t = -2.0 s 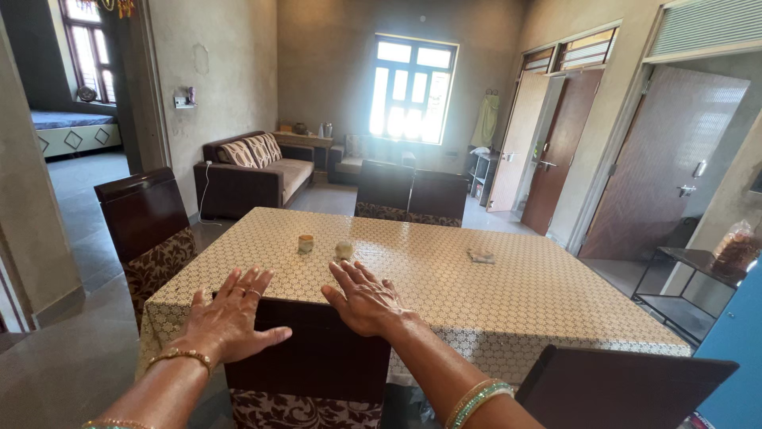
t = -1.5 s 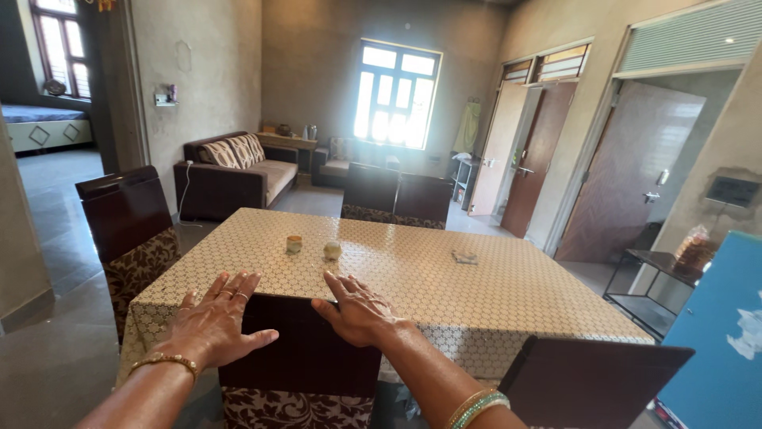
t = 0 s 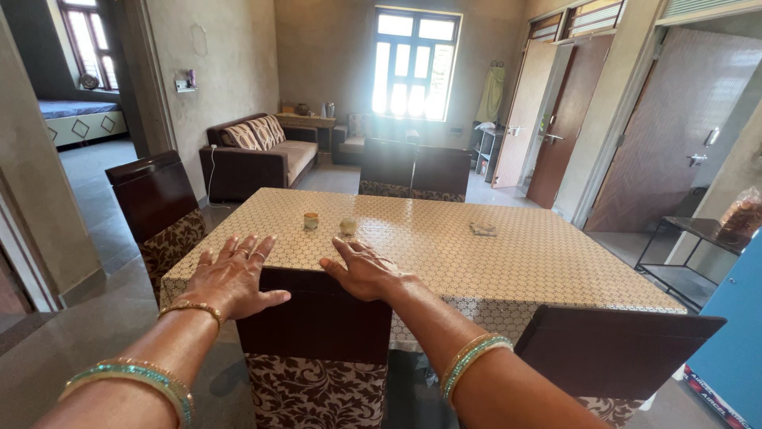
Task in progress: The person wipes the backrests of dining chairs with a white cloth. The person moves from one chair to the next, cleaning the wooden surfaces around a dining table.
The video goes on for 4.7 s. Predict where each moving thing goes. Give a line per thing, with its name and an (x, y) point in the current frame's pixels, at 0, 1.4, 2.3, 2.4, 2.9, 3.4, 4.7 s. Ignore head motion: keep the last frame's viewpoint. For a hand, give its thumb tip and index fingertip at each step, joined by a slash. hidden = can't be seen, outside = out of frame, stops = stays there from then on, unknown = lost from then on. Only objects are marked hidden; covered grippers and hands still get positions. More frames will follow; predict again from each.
dark wooden dining chair with floral upholstery: (316, 352) (316, 352) (316, 352) (316, 352) (316, 352) (306, 341) (295, 368)
left hand: (287, 295)/(274, 239) (278, 307)/(279, 245) (285, 309)/(281, 256) (288, 304)/(287, 252) (284, 300)/(291, 251) (281, 304)/(285, 271) (263, 319)/(259, 305)
right hand: (323, 263)/(337, 240) (327, 258)/(337, 246) (321, 270)/(331, 249) (321, 273)/(332, 247) (315, 293)/(324, 261) (321, 303)/(325, 289) (317, 329)/(321, 316)

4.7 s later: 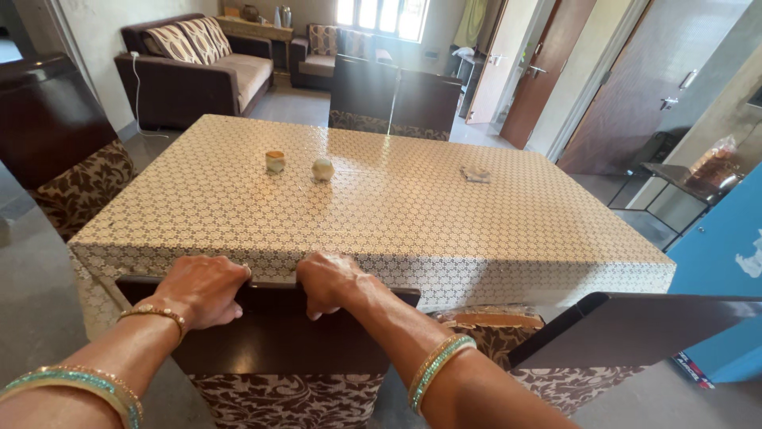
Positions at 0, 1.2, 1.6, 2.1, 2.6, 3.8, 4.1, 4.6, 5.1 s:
dark wooden dining chair with floral upholstery: (283, 361) outside outside outside outside outside outside outside outside
left hand: (237, 310)/(230, 290) outside/(176, 416) outside outside outside outside outside outside outside
right hand: (312, 317)/(315, 299) outside/(286, 409) outside outside outside outside outside outside outside

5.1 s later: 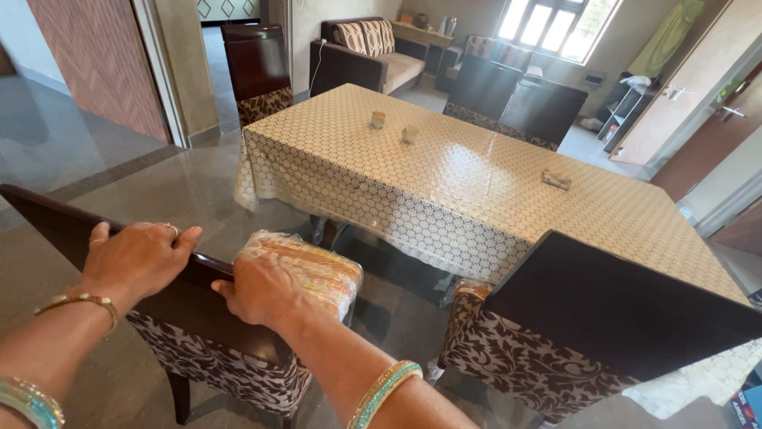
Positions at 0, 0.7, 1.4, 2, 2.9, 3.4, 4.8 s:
dark wooden dining chair with floral upholstery: (220, 328) (228, 336) (326, 285) stops
left hand: (194, 231)/(172, 248) (193, 247)/(178, 244) (292, 234)/(289, 238) (453, 229)/(443, 225) (581, 228)/(576, 223) (609, 257)/(585, 241) (582, 283)/(572, 275)
right hand: (214, 287)/(243, 283) (198, 302)/(240, 305) (352, 243)/(369, 275) (504, 234)/(508, 262) (619, 242)/(615, 261) (632, 255)/(624, 261) (613, 300)/(625, 300)

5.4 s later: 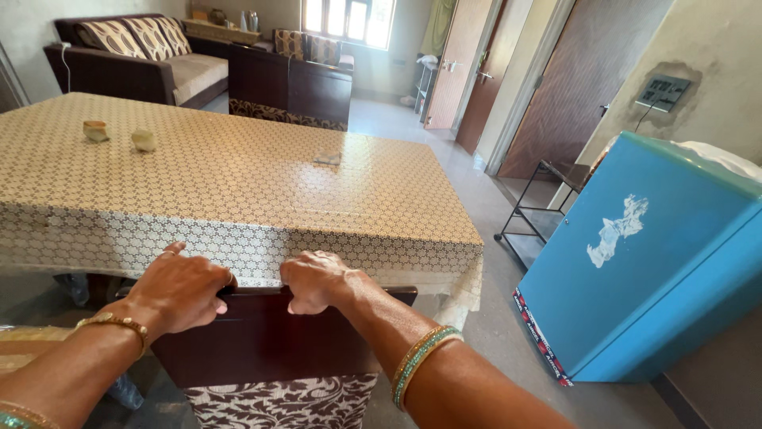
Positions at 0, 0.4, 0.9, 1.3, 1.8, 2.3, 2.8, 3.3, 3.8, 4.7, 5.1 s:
dark wooden dining chair with floral upholstery: (276, 363) (283, 391) outside outside outside outside outside outside outside outside outside
left hand: (224, 304)/(215, 299) (221, 338)/(207, 325) (199, 381)/(203, 361) (170, 428)/(187, 391) outside outside (303, 413)/(284, 392) (349, 421)/outside (346, 392)/outside (356, 358)/(339, 351) (417, 292)/(399, 286)
right hand: (301, 304)/(304, 293) (305, 335)/(293, 305) (305, 370)/(292, 342) (287, 417)/(286, 390) outside outside outside outside/(353, 427) outside/(353, 410) (451, 422)/(408, 358) (475, 337)/(441, 301)

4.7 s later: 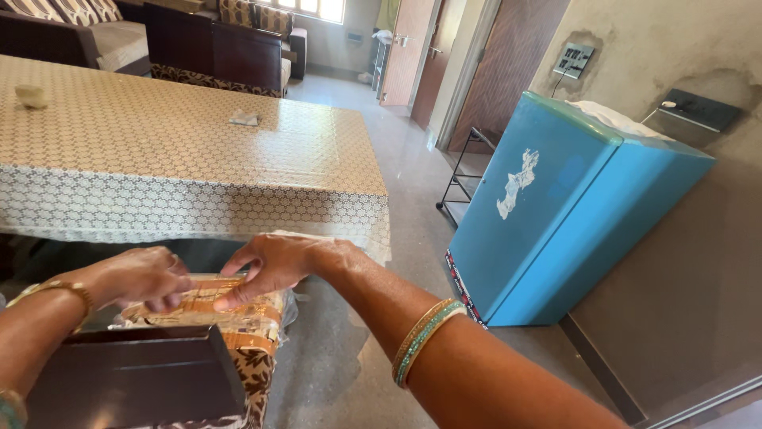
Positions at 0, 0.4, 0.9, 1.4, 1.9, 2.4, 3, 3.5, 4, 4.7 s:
stained white cloth: (244, 119) (244, 119) (244, 119) (244, 119) (244, 119) (244, 119) (244, 119) (244, 119) (244, 119) (236, 135)
left hand: (197, 285)/(188, 284) (264, 227)/(255, 225) (307, 207)/(300, 210) (348, 173)/(345, 178) (328, 142)/(325, 149) (289, 117)/(285, 123) (259, 118)/(249, 112) (249, 115)/(237, 107) (236, 124)/(237, 118) (230, 130)/(225, 125)
right hand: (226, 310)/(233, 277) (274, 247)/(277, 230) (335, 202)/(339, 198) (377, 158)/(374, 160) (358, 142)/(355, 144) (317, 122)/(315, 126) (275, 125)/(272, 128) (253, 135)/(253, 139) (242, 135)/(234, 132) (249, 145)/(244, 147)

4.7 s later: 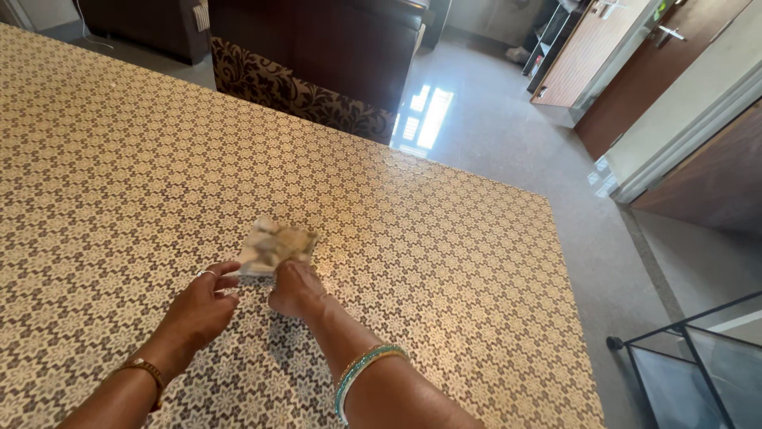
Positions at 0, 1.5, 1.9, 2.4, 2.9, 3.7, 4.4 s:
stained white cloth: (276, 249) outside hidden hidden hidden hidden hidden
left hand: (233, 303)/(235, 267) outside unknown
right hand: (287, 299)/(280, 291) outside outside unknown

